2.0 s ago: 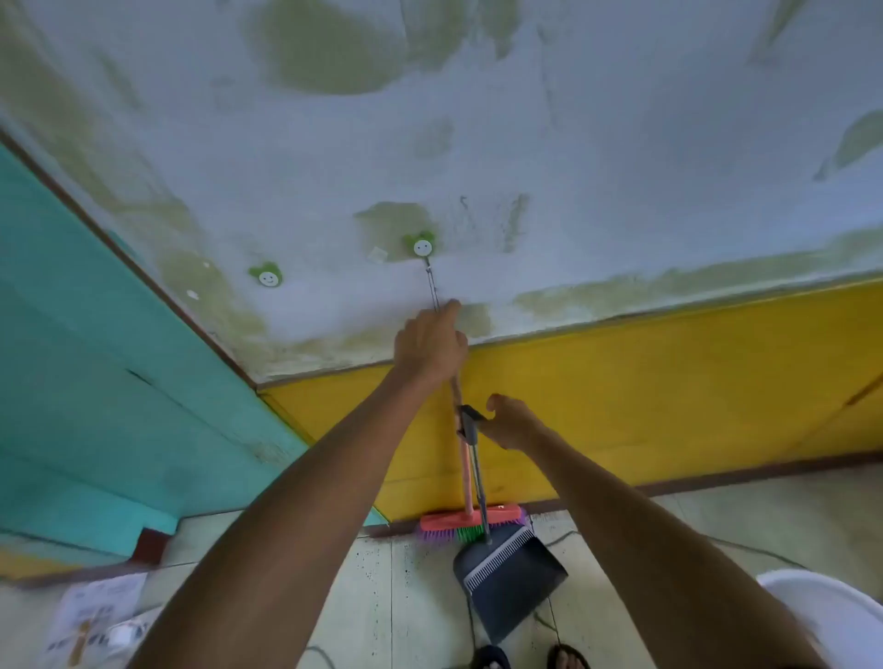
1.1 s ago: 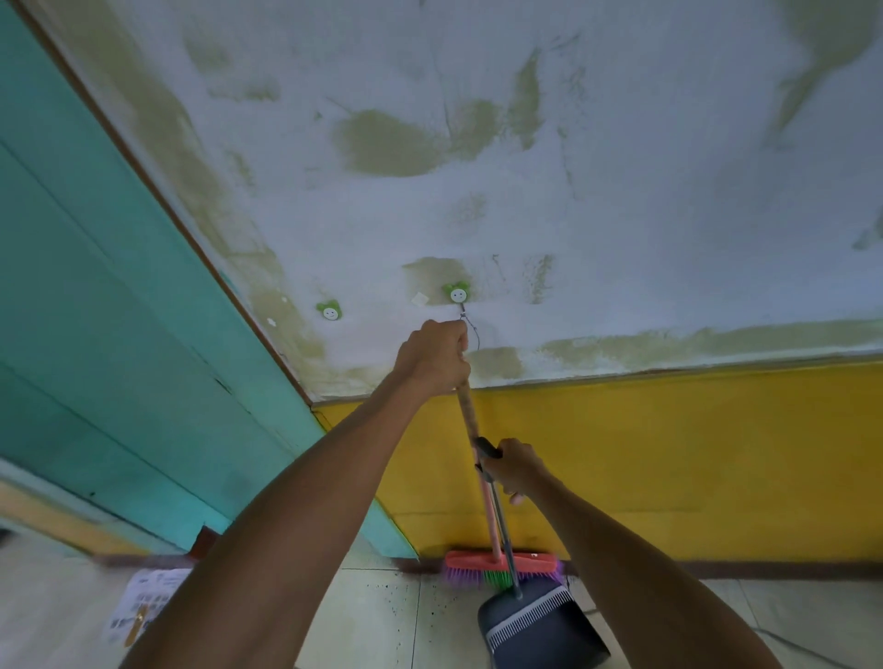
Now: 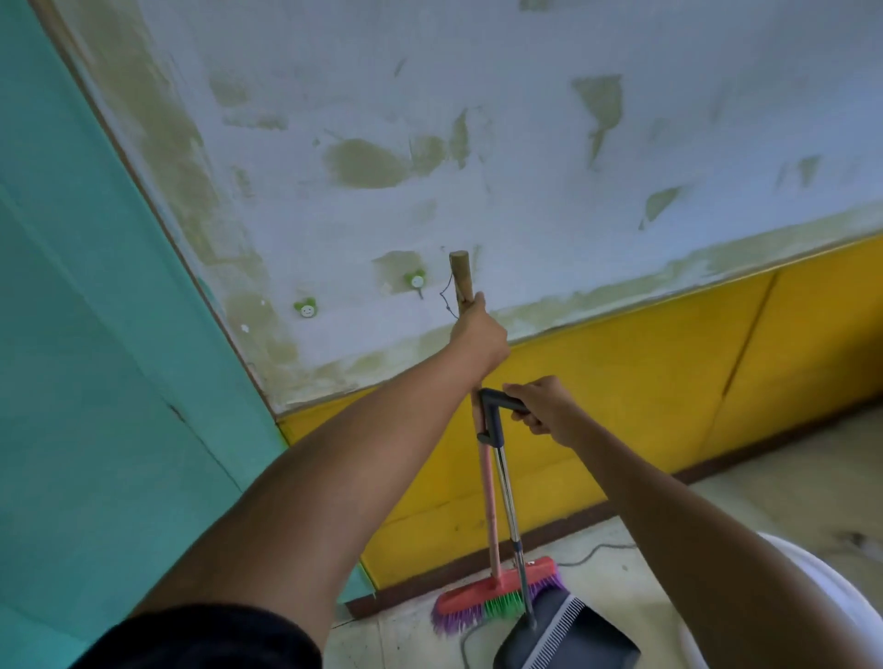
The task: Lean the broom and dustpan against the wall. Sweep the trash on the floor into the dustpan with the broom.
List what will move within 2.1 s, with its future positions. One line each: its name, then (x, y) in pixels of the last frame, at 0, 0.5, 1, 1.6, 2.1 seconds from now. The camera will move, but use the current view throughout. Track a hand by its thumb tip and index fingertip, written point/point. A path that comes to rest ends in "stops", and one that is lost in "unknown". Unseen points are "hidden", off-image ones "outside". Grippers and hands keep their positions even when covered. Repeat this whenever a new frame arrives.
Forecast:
red broom with wooden handle: (487, 476) (575, 497) outside outside hidden
dark gray long-handled dustpan: (559, 635) outside outside hidden hidden
left hand: (467, 356)/(462, 355) (563, 359)/(551, 355) outside unknown
right hand: (503, 387)/(513, 406) (702, 435)/(707, 463) outside unknown

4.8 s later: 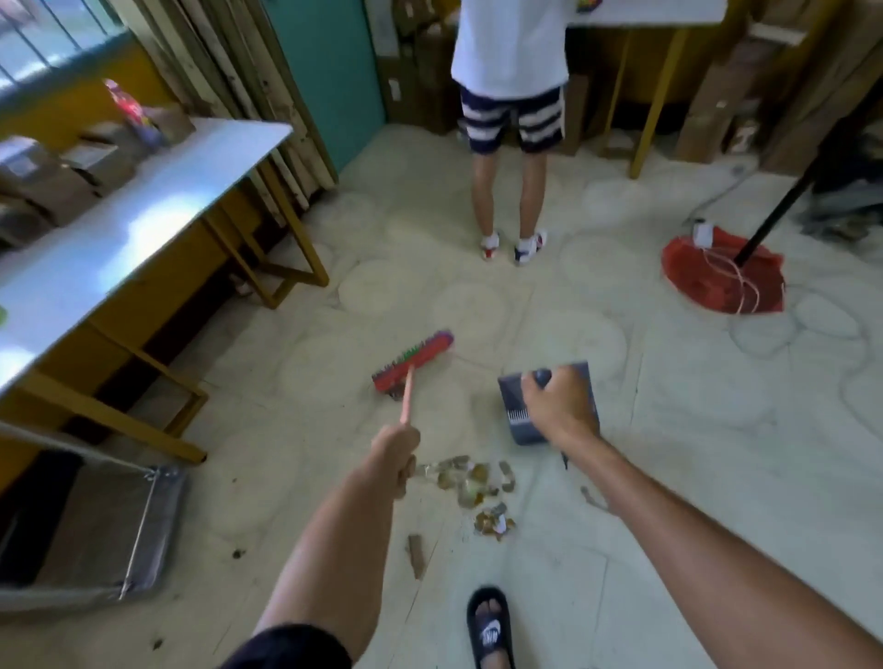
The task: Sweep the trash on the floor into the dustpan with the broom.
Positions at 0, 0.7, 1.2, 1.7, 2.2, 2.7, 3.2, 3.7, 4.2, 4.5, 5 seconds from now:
red broom with wooden handle: (407, 400) (421, 437) (506, 515) (568, 410) (571, 424) (558, 489) (660, 520) (598, 510) (479, 534) (431, 556) (350, 595)
dark gray long-handled dustpan: (531, 410) (526, 418) (651, 543) (708, 499) (707, 472) (779, 573) outside outside outside outside (626, 599)
left hand: (407, 443)/(410, 453) (422, 484)/(410, 479) (489, 550)/(485, 559) (554, 446)/(536, 445) (550, 466)/(532, 462) (519, 528)/(501, 536) (606, 534)/(594, 519) (544, 511)/(534, 494) (414, 551)/(404, 539) (368, 570)/(356, 566) (315, 563)/(297, 565)
right hand: (528, 373)/(539, 397) (540, 390)/(549, 410) (662, 479)/(677, 512) (733, 461)/(762, 490) (733, 431)/(751, 449) (799, 492)/(831, 520) outside (813, 574)/(851, 598) (710, 554)/(733, 565) (661, 548)/(680, 567) (590, 483)/(601, 494)

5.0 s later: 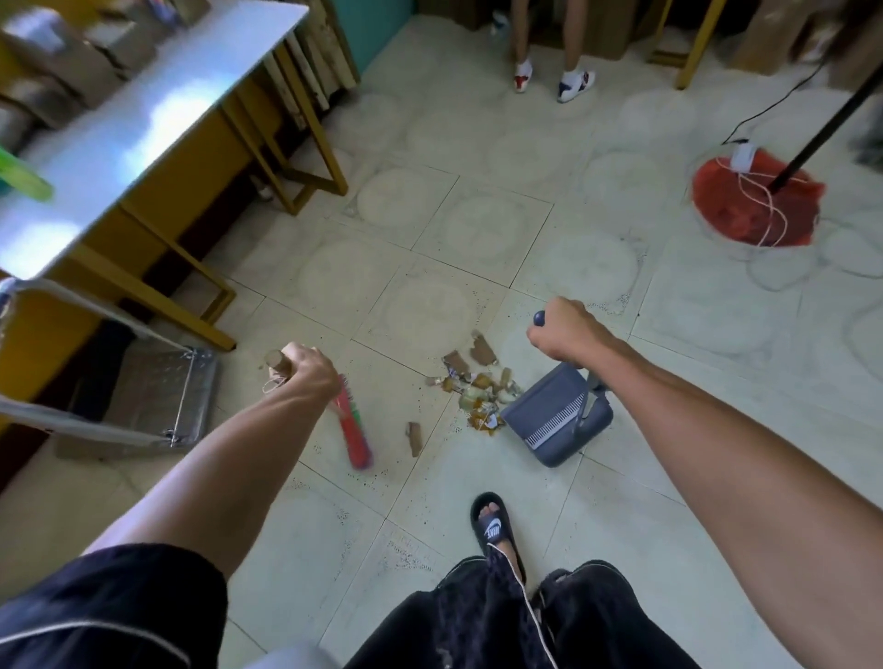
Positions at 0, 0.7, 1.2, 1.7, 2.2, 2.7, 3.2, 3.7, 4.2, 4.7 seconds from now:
red broom with wooden handle: (345, 410) (449, 359) (457, 361) (454, 352) (468, 335) (453, 336) (477, 345) (542, 377) (570, 398) (527, 352)
dark gray long-handled dustpan: (556, 415) (627, 374) (686, 377) (644, 431) (608, 408) (554, 377) (547, 373) (575, 390) (598, 407) (596, 407)
pile of paper and cardboard scraps: (476, 390) (476, 390) (476, 390) (476, 390) (476, 390) (476, 390) (487, 379) (526, 397) (531, 410) (527, 408)
left hand: (318, 384)/(304, 382) (405, 360)/(391, 363) (420, 360)/(401, 366) (435, 388)/(424, 394) (454, 385)/(452, 392) (455, 372)/(448, 376) (490, 379)/(482, 383) (546, 430)/(553, 433) (545, 431)/(544, 443) (518, 383)/(524, 407)
right hand: (543, 332)/(549, 336) (597, 295)/(610, 293) (657, 311)/(674, 302) (636, 386)/(658, 392) (597, 367)/(617, 365) (537, 320)/(554, 316) (521, 318)/(535, 321) (526, 327)/(540, 332) (559, 331)/(579, 339) (578, 347)/(603, 350)

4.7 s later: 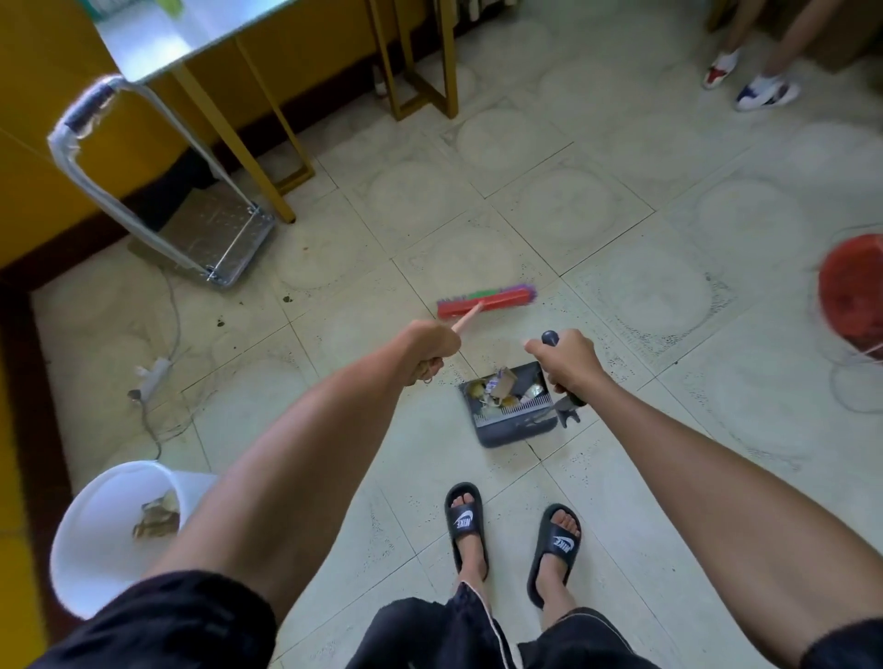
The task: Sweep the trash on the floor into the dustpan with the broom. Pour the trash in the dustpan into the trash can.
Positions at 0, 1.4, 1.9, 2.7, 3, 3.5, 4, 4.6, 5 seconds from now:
red broom with wooden handle: (465, 320) (477, 328) (476, 333) (459, 414) (407, 416) (188, 490) outside outside outside
dark gray long-handled dustpan: (510, 406) (519, 427) (517, 403) (498, 431) (464, 422) (312, 448) (27, 555) outside outside
pile of paper and cardboard scraps: (502, 392) (513, 412) (509, 404) (482, 407) (445, 399) (308, 419) (38, 549) outside outside
left hand: (444, 346)/(431, 367) (426, 324)/(438, 333) (467, 370)/(457, 368) (426, 467)/(432, 467) (386, 476)/(389, 485) (198, 564)/(214, 568) outside outside outside
right hand: (526, 342)/(547, 356) (543, 353)/(554, 374) (526, 356)/(542, 367) (515, 391)/(528, 407) (488, 387)/(500, 400) (327, 382)/(345, 395) outside/(35, 446) outside outside

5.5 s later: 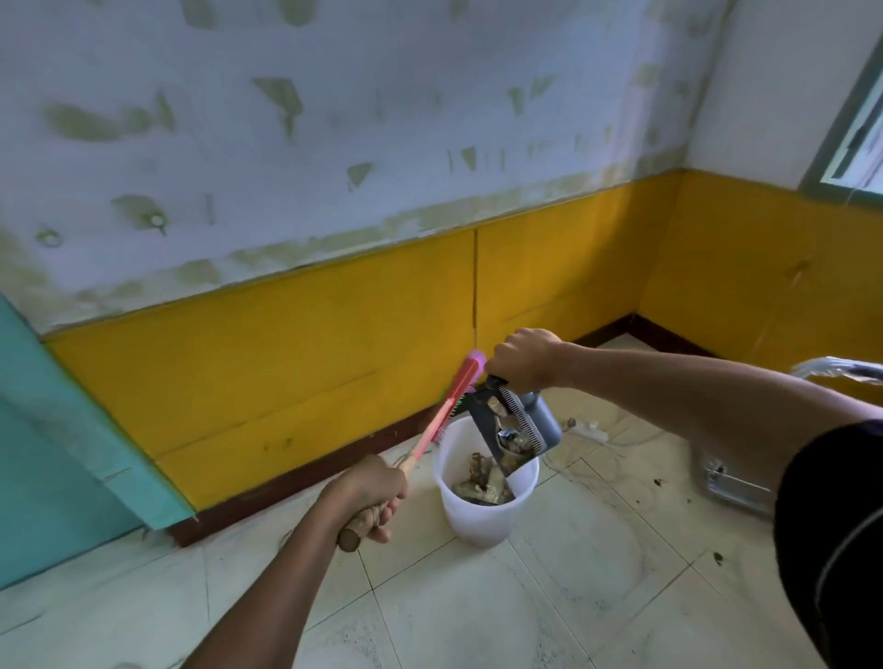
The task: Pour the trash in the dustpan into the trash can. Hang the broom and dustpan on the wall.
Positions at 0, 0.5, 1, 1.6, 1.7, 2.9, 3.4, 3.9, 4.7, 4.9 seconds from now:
red broom with wooden handle: (425, 439) (416, 429) (420, 434) (415, 436) (421, 433) (376, 400) (314, 395) (182, 452) (103, 391) (75, 335)
dark gray long-handled dustpan: (516, 425) (520, 428) (518, 431) (501, 440) (505, 440) (471, 433) (402, 490) (385, 536) (336, 495) (329, 473)
pile of paper and cardboard scraps: (512, 444) (508, 453) (487, 482) (487, 482) (487, 482) (487, 482) (487, 482) (487, 482) (487, 482) hidden
left hand: (395, 492)/(399, 494) (395, 482)/(398, 486) (399, 488)/(401, 491) (391, 492)/(398, 492) (392, 493)/(398, 492) (371, 429)/(386, 429) (313, 356)/(320, 352) (188, 373)/(207, 373) outside/(107, 248) outside/(89, 174)
right hand: (498, 376)/(514, 379) (495, 390)/(509, 390) (489, 408)/(500, 405) (473, 392)/(484, 390) (479, 384)/(488, 381) (449, 261)/(454, 268) (451, 228)/(456, 231) (357, 225)/(356, 237) (174, 111)/(190, 134) (130, 48)/(150, 89)

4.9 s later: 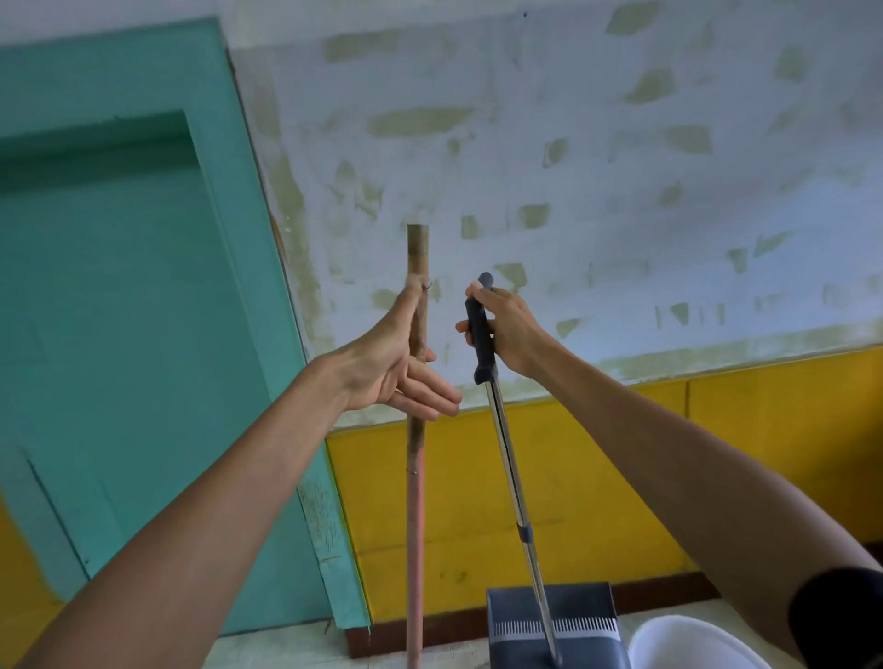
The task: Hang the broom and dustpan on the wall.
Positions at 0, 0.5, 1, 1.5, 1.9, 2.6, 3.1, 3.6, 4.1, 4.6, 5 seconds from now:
red broom with wooden handle: (415, 455) (443, 414) (443, 389) (426, 370) (432, 374) (437, 344) (417, 339) (383, 385) (400, 397) (411, 426) (404, 412)
dark gray long-handled dustpan: (552, 624) (467, 448) (452, 326) (444, 390) (455, 439) (450, 464) (408, 478) (367, 375) (390, 387) (403, 446) (399, 431)
left hand: (422, 283)/(437, 355) (438, 311)/(435, 330) (435, 282)/(431, 303) (419, 270)/(419, 285) (408, 240)/(416, 277) (459, 347)/(452, 349) (429, 337)/(429, 351) (396, 387)/(386, 397) (413, 406)/(399, 407) (433, 454)/(416, 456) (375, 449)/(378, 455)
right hand: (467, 284)/(466, 300) (437, 266)/(418, 284) (442, 239)/(416, 246) (394, 326)/(393, 263) (402, 315)/(396, 275) (409, 262)/(397, 228) (389, 268)/(382, 239) (361, 286)/(361, 298) (391, 322)/(399, 334) (383, 316)/(388, 318) (383, 343)/(383, 348)

